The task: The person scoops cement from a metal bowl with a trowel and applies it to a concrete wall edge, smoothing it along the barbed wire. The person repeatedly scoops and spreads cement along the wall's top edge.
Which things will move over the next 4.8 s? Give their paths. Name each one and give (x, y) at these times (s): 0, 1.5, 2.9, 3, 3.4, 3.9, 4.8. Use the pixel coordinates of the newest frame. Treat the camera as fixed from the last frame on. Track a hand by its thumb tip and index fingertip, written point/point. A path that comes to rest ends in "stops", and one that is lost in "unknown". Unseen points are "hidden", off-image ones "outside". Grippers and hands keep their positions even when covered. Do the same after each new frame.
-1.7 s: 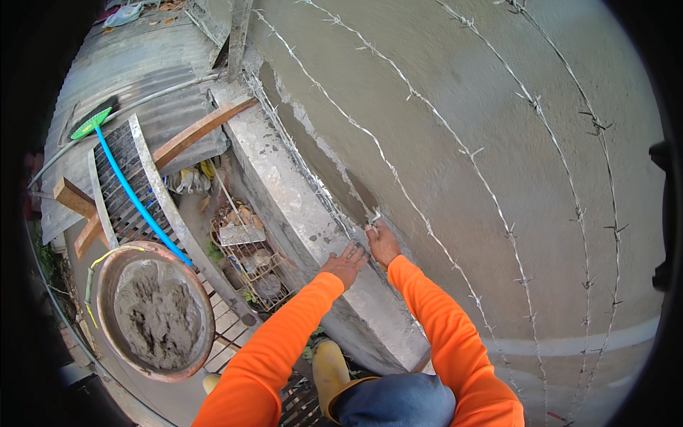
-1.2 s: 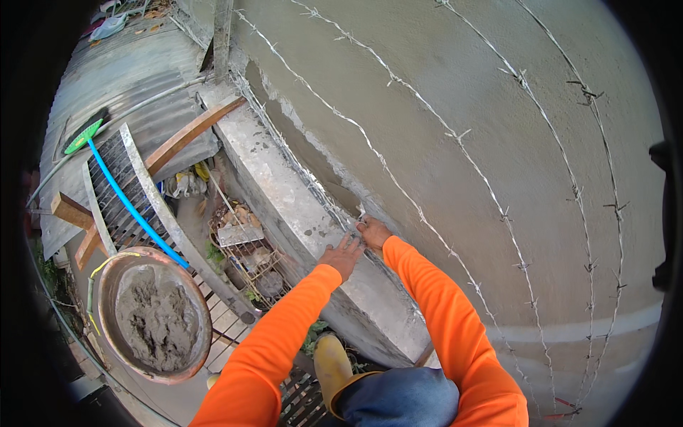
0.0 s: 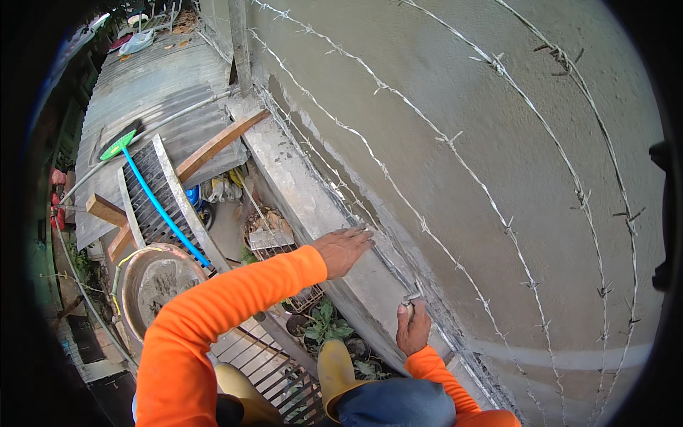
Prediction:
metal trowel with wooden handle: (411, 292) (225, 300) (413, 281) (417, 277) (409, 270) (402, 254) (407, 260)
left hand: (348, 258)/(370, 241) (118, 281)/(125, 268) (341, 232)/(372, 221) (355, 233)/(380, 220) (336, 254)/(359, 239) stops
right hand: (401, 307)/(407, 302) (251, 291)/(243, 278) (403, 309)/(416, 301) (406, 306)/(419, 299) (401, 292)/(407, 296) (397, 272)/(403, 279) (405, 276)/(412, 277)

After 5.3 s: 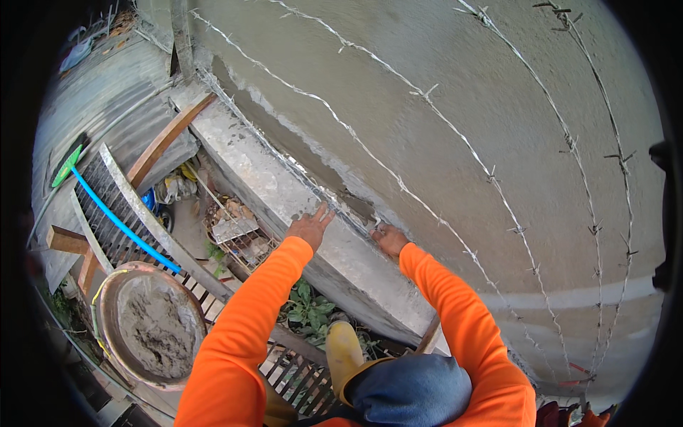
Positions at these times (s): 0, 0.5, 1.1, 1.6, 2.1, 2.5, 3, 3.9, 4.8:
metal trowel with wooden handle: (369, 215) (368, 212) (378, 216) (362, 203) (367, 211) (390, 229) (387, 233) (389, 229) (269, 259)
left hand: (310, 235)/(329, 211) (311, 234)/(330, 211) (310, 234)/(331, 210) (312, 234)/(330, 210) (310, 232)/(330, 209) (308, 232)/(329, 209) (311, 229)/(331, 208) (310, 230)/(330, 206) (166, 193)/(189, 168)
right hand: (371, 232)/(377, 236) (370, 230)/(377, 232) (380, 233)/(387, 232) (364, 215)/(370, 219) (366, 224)/(372, 237) (394, 244)/(399, 248) (390, 252)/(394, 251) (394, 247)/(397, 245) (318, 281)/(320, 267)

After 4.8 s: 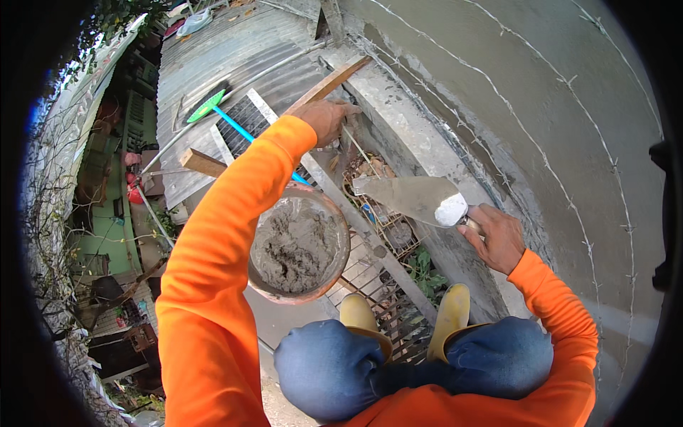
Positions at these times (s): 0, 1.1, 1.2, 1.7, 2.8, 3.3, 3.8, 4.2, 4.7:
metal trowel with wooden handle: (427, 201) (414, 244) (475, 236) (522, 215) (511, 200) (513, 203) (507, 193) (512, 184) (504, 177)
left hand: (336, 129)/(359, 112) (382, 113)/(407, 106) (447, 159)/(472, 149) (470, 212)/(487, 193) stops
right hand: (465, 229)/(469, 218) (434, 264)/(439, 248) (488, 266)/(496, 252) (523, 244)/(530, 242) (512, 216)/(518, 216) (514, 217)/(520, 213) (508, 208)/(512, 211) (514, 202)/(514, 207) (504, 192)/(506, 198)

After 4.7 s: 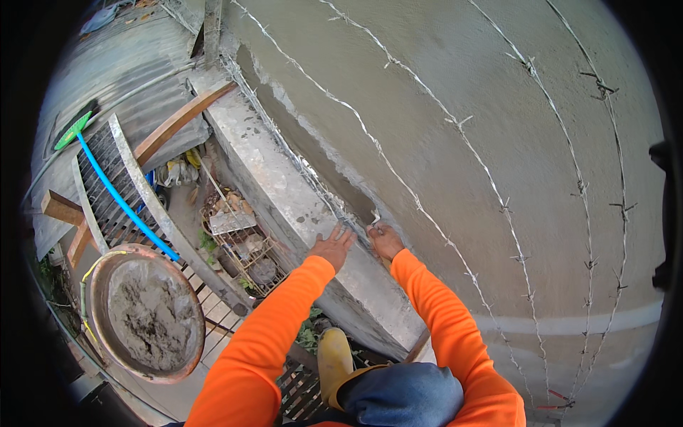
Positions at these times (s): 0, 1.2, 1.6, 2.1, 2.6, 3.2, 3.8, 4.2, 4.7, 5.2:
metal trowel with wooden handle: (368, 212) (371, 206) (367, 212) (400, 242) (386, 226) (288, 267) (200, 298) (208, 307) (210, 316) (372, 286)
left hand: (335, 257)/(352, 234) (338, 254)/(353, 234) (338, 254)/(354, 232) (335, 253)/(353, 231) (336, 252)/(357, 227) (152, 227)/(169, 199) (86, 301)/(97, 285) (87, 304)/(102, 291) (52, 272)/(50, 255) (256, 225)/(288, 205)
right hand: (369, 228)/(372, 232) (370, 222)/(371, 227) (365, 224)/(367, 235) (401, 261)/(404, 261) (390, 244)/(393, 241) (318, 303)/(320, 286) (246, 278)/(233, 264) (241, 309)/(235, 291) (233, 326)/(228, 306) (377, 316)/(385, 303)

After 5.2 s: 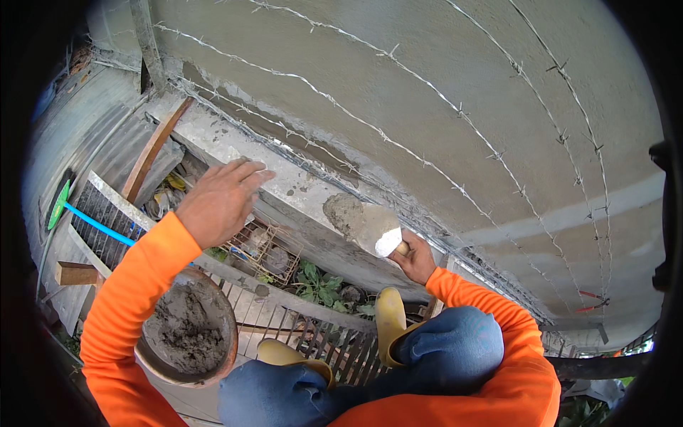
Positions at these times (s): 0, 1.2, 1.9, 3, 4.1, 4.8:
metal trowel with wooden handle: (371, 227) (391, 197) (390, 193) (377, 188) (365, 178) (358, 177)
left hand: (246, 200)/(269, 173) (332, 216)/(344, 195) stops
right hand: (385, 254)/(388, 240) (395, 212)/(400, 214) (394, 209)/(399, 208) (384, 205)/(388, 201) (372, 194)/(376, 192) (365, 192)/(369, 190)

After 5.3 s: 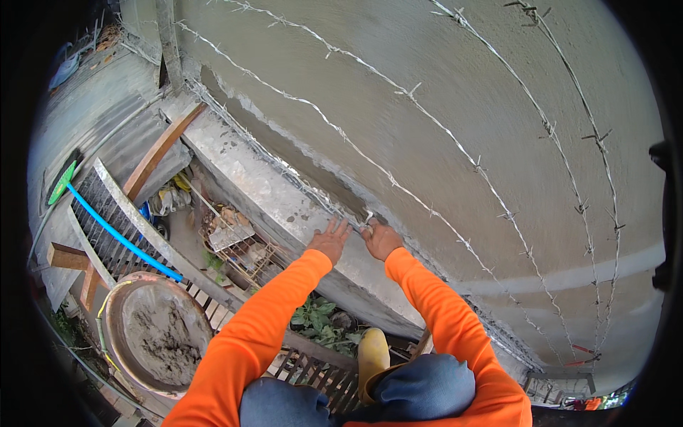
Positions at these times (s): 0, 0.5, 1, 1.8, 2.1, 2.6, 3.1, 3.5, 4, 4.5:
metal trowel with wooden handle: (360, 210) (357, 201) (353, 185) (198, 305) (254, 261) (349, 201) (343, 188) (352, 194) (357, 201) (359, 201)
left hand: (331, 250)/(348, 227) (337, 248)/(350, 227) (348, 243)/(356, 226) (361, 247)/(368, 231) (351, 248)/(358, 234) (346, 248)/(356, 233) (347, 249)/(359, 232) (347, 248)/(360, 232) (350, 246)/(360, 232) (355, 243)/(363, 231)
right hand: (364, 230)/(371, 225) (361, 220)/(367, 217) (360, 214)/(369, 211) (229, 291)/(219, 273) (291, 274)/(291, 255) (355, 219)/(365, 221) (349, 204)/(355, 210) (355, 211)/(364, 217) (359, 219)/(371, 216) (364, 215)/(376, 213)

